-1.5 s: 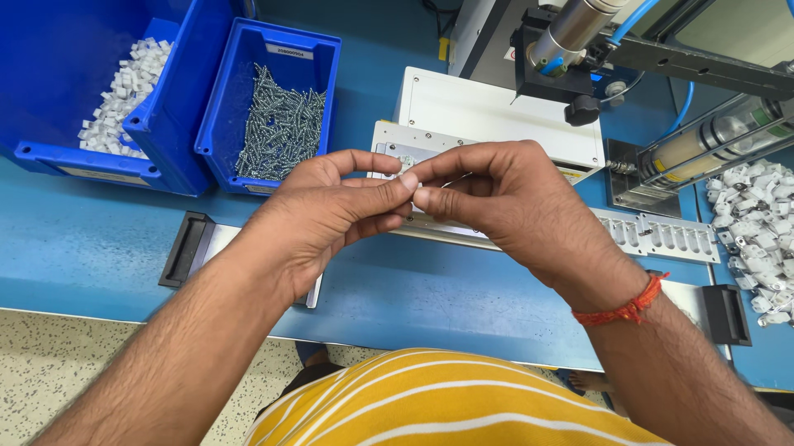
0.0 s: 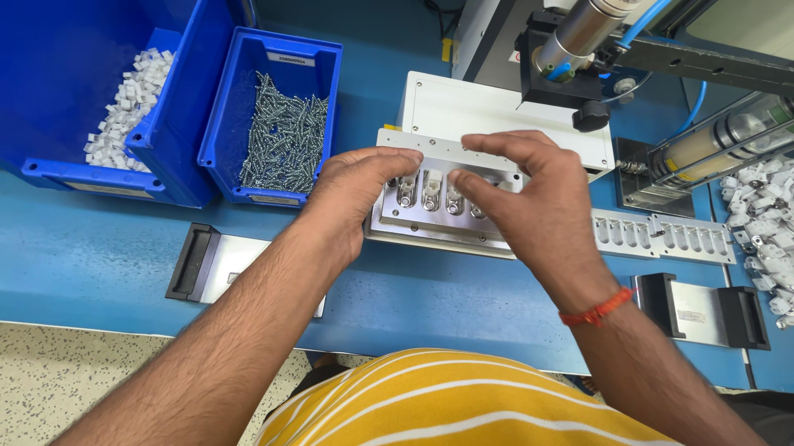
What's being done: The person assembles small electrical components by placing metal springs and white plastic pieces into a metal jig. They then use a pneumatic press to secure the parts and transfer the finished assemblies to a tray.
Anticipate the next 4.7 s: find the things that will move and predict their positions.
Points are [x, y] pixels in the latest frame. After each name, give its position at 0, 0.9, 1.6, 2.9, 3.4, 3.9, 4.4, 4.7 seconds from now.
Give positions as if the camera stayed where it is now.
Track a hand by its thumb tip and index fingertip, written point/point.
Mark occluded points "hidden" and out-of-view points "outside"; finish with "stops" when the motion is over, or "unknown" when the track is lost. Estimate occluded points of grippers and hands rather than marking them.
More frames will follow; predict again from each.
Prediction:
white plastic and metal assembly: [407, 190] [407, 190] [407, 190] [388, 171] [397, 197] [407, 223] [328, 272] [203, 248]
white plastic and metal assembly: [431, 191] [431, 191] [431, 191] [431, 191] [437, 180] [396, 185] [300, 241] hidden
white plastic and metal assembly: [455, 197] [455, 197] [455, 197] [455, 197] [455, 197] [455, 197] [430, 123] [116, 255]
white plastic and metal assembly: [478, 207] [478, 207] [478, 207] [478, 207] [517, 176] [510, 161] [498, 137] hidden
white plastic and metal assembly: [504, 203] [504, 203] [504, 203] [616, 214] [556, 182] hidden hidden hidden
left hand: [413, 161]/[420, 160] [408, 168]/[360, 153] [408, 171]/[406, 184] [379, 117]/[385, 133] [444, 203]/[437, 172] [375, 180]/[402, 178] [274, 223]/[320, 213] [154, 179]/[191, 168]
right hand: [454, 181]/[463, 148] [500, 234]/[506, 204] [521, 256]/[523, 227] [605, 174]/[589, 169] [512, 188]/[512, 168] [492, 171]/[499, 152] [436, 141]/[440, 117] [125, 271]/[113, 210]

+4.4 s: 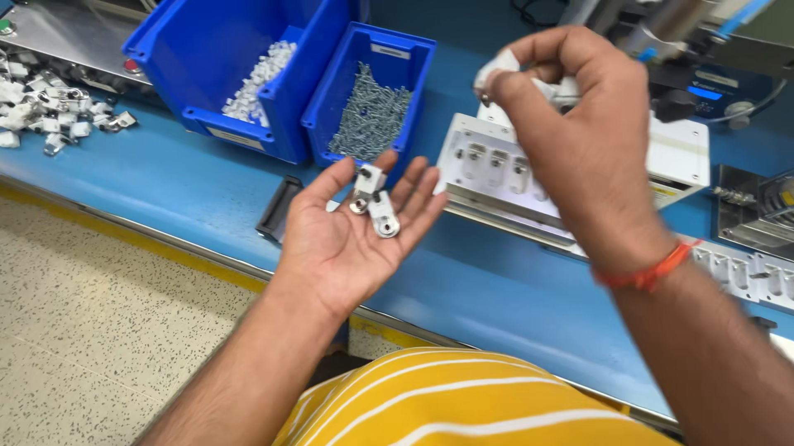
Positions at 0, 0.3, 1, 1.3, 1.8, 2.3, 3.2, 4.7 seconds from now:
metal jig plate with five slots: [516, 173] [516, 173] [516, 173] [516, 173] [516, 173] [504, 175] [512, 199] [657, 325]
white plastic and metal assembly: [383, 214] [294, 181] hidden hidden hidden hidden hidden hidden
white plastic and metal assembly: [495, 74] [233, 161] hidden hidden hidden hidden hidden hidden
left hand: [346, 165]/[385, 162] [263, 119]/[291, 113] [15, 141]/[45, 135] [23, 123]/[37, 123] [279, 267]/[260, 209] [278, 274]/[260, 208] [294, 391]/[234, 370] [245, 182]/[254, 211]
right hand: [499, 93]/[506, 76] [231, 174]/[233, 125] [304, 259]/[325, 215] [299, 261]/[327, 220] [283, 254]/[306, 216] [470, 201]/[508, 121] [522, 273]/[525, 162] [579, 331]/[656, 351]

